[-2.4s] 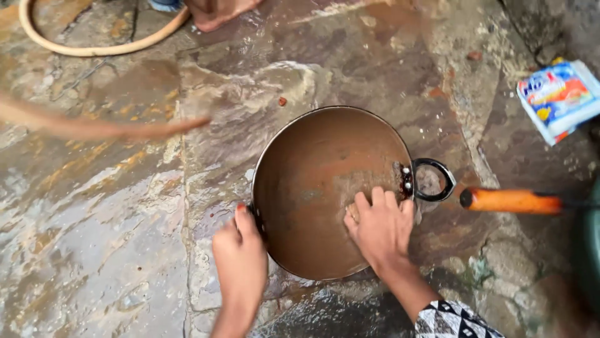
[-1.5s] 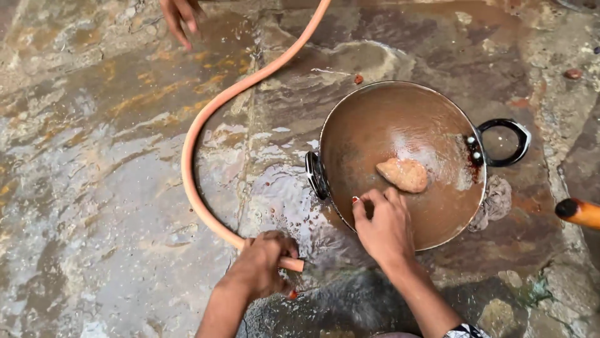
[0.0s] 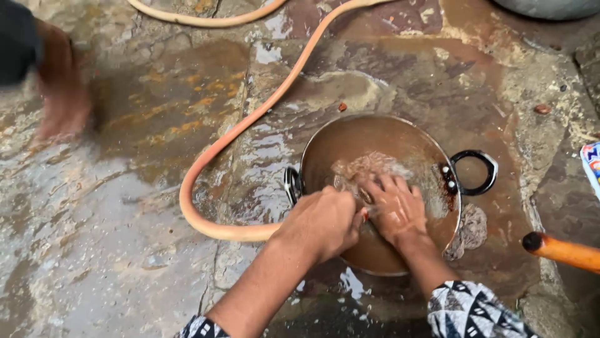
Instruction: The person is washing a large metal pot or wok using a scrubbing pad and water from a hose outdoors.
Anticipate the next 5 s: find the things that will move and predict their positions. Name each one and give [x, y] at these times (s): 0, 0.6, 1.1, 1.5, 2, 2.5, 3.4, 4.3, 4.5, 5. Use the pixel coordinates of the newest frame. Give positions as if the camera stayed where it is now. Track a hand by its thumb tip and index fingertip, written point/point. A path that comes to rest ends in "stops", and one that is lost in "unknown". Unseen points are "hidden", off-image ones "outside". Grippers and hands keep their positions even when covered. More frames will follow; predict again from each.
orange water hose: [286, 84] [311, 59] [316, 29] stops
reddish-brown scouring stone: [375, 191] [397, 186] [487, 162] [534, 102] outside outside outside hidden hidden hidden
grey-brown scrubbing pad: [470, 229] [470, 229] [470, 229] [470, 229] [470, 229] [470, 229] [470, 229] [494, 196] [501, 186] [362, 212]
left hand: [359, 214]/[348, 221] [402, 216]/[380, 219] [456, 164]/[439, 145] [499, 98]/[481, 102] [483, 114]/[483, 109] [537, 120]/[530, 113] [438, 118]/[427, 109] [409, 166]/[396, 166] [367, 151]/[354, 145] [316, 174]/[306, 155]
right hand: [369, 208]/[358, 179] [391, 203]/[380, 175] [457, 181]/[449, 139] [497, 110]/[492, 93] [585, 102]/[580, 102] outside [513, 151]/[510, 147] [474, 205]/[465, 196] [532, 176]/[524, 169] [359, 232]/[350, 192]

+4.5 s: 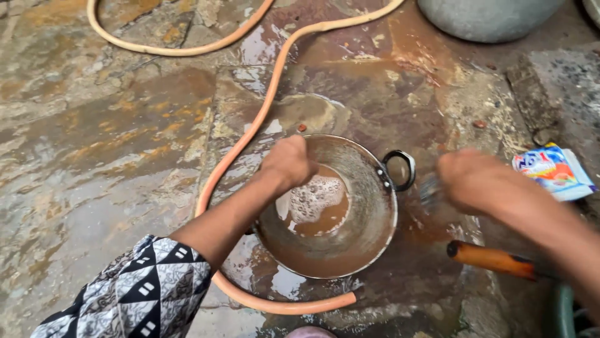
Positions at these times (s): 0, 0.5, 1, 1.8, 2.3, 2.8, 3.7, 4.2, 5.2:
black two-handled metal wok: [323, 207] [323, 207] [323, 198] [316, 217] [298, 203] [274, 192] [276, 183] [276, 193] [279, 196]
grey-brown scrubbing pad: [429, 191] [307, 217] [317, 179] hidden hidden hidden hidden hidden hidden
left hand: [312, 161]/[302, 155] [266, 183]/[257, 165] [238, 184]/[239, 190] [235, 196]/[232, 197] [213, 184]/[211, 188] [194, 184]/[192, 190] [216, 183]/[208, 151] [205, 198]/[205, 152] [203, 208]/[206, 170]
right hand: [455, 181]/[451, 175] [308, 237]/[300, 199] [310, 200]/[326, 203] [319, 218]/[314, 185] [234, 213]/[237, 189] [297, 218]/[299, 187] [214, 216]/[225, 187] [313, 176]/[289, 165] [284, 189]/[287, 158]

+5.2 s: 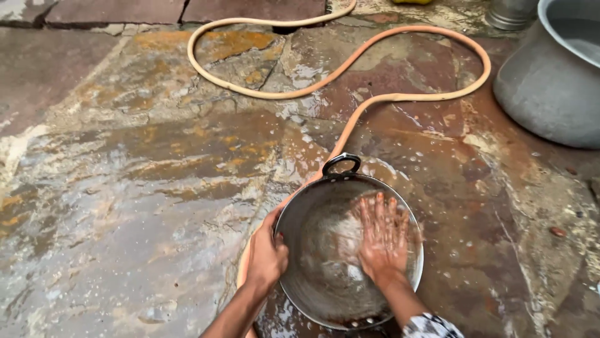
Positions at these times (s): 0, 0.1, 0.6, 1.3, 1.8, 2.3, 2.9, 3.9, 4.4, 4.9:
black two-handled metal wok: [348, 251] [345, 251] [338, 248] [352, 238] [314, 253] [366, 205] [330, 235] stops
orange water hose: [366, 104] [366, 104] [366, 104] [366, 104] [366, 104] [366, 104] [366, 104] [339, 124] [341, 122] [343, 114]
left hand: [274, 247]/[283, 209] [269, 249]/[279, 208] [283, 246]/[283, 217] [308, 202]/[322, 212] [254, 220]/[265, 248] [374, 212]/[361, 214] [345, 288]/[347, 279] [343, 246]/[347, 247] [339, 213]/[335, 222] [313, 229]/[323, 238]
right hand: [351, 243]/[358, 211] [322, 217]/[341, 190] [346, 311]/[325, 295] [330, 245]/[328, 209] [362, 210]/[358, 206] [410, 212]/[405, 201] [335, 318]/[341, 311] outside outside [294, 302]/[272, 303]

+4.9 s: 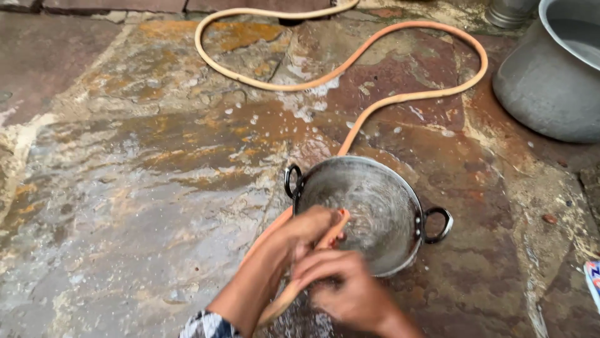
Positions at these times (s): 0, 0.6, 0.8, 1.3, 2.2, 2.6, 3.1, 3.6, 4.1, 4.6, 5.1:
black two-handled metal wok: [358, 216] [358, 216] [358, 216] [358, 216] [358, 216] [358, 216] [358, 216] [358, 216] [356, 219] [360, 185] [381, 199]
orange water hose: [371, 108] [375, 110] [365, 106] [355, 91] [351, 97] [351, 90] [353, 96] [354, 91] [357, 92] [362, 94] [367, 95]
left hand: [340, 218]/[349, 226] [359, 228]/[350, 231] [372, 216]/[361, 213] [371, 195]/[359, 193] [319, 235]/[319, 235] [310, 231]/[313, 226] [312, 231]/[305, 230] [312, 230]/[302, 228] [309, 226]/[303, 223] [311, 194]/[317, 193] [315, 185]/[317, 179]
right hand: [329, 283]/[308, 284] [345, 175]/[353, 193] [347, 188]/[346, 197] [356, 183]/[356, 183] [335, 237]/[341, 226] [341, 230]/[336, 221] [338, 220]/[352, 199] [333, 236]/[332, 216] [321, 258]/[323, 232] [361, 205]/[351, 189] [386, 145]/[382, 156]

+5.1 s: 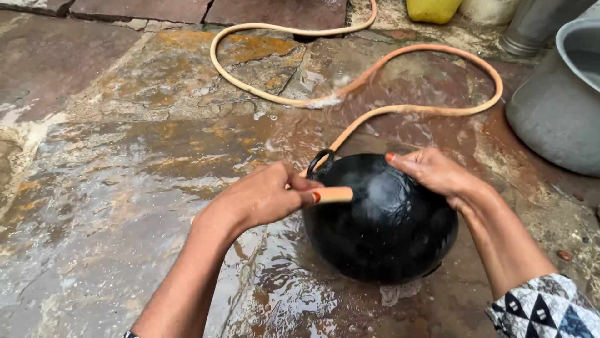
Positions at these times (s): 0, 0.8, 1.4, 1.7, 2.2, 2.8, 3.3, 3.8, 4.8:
black two-handled metal wok: [380, 218] [381, 192] [370, 216] [370, 216] [370, 216] [370, 216] [370, 216] [370, 216] [377, 216]
orange water hose: [372, 113] [378, 111] [375, 114] [375, 112] [361, 107] [359, 107] [360, 123] [368, 131] [383, 119]
left hand: [314, 199]/[316, 193] [296, 208]/[298, 209] [328, 241]/[328, 238] [349, 262]/[347, 242] [362, 234]/[368, 229] [367, 206]/[368, 194] [360, 185]/[361, 181] [354, 191]/[349, 193] [359, 274]/[345, 267]
right hand: [388, 163]/[384, 174] [348, 213]/[368, 211] [358, 228]/[351, 229] [360, 201]/[353, 210] [365, 208]/[367, 205] [376, 197]/[377, 190] [345, 224]/[356, 210] [331, 238]/[345, 225] [358, 280]/[365, 273]

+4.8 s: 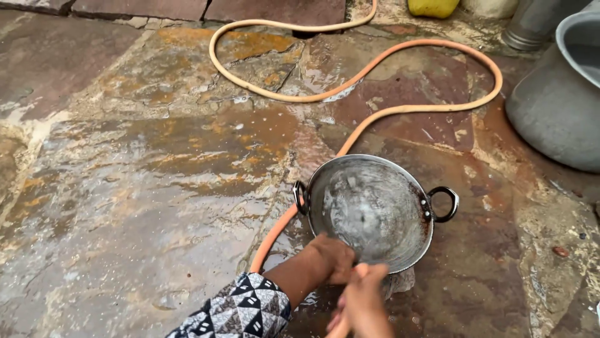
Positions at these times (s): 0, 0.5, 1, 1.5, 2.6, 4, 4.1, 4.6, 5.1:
black two-handled metal wok: [369, 214] [380, 211] [461, 256] outside hidden hidden hidden hidden hidden
orange water hose: [378, 115] [390, 120] [409, 118] [426, 132] stops
grey-brown scrubbing pad: [400, 282] [400, 282] [400, 282] [400, 282] [400, 282] [400, 282] [400, 282] [412, 278] [424, 275]
left hand: [355, 271]/[342, 264] [370, 260]/[384, 254] [456, 187]/[416, 196] [538, 80]/[480, 99] unknown
right hand: [353, 278]/[360, 270] [342, 280]/[352, 268] [461, 268]/[464, 262] outside unknown

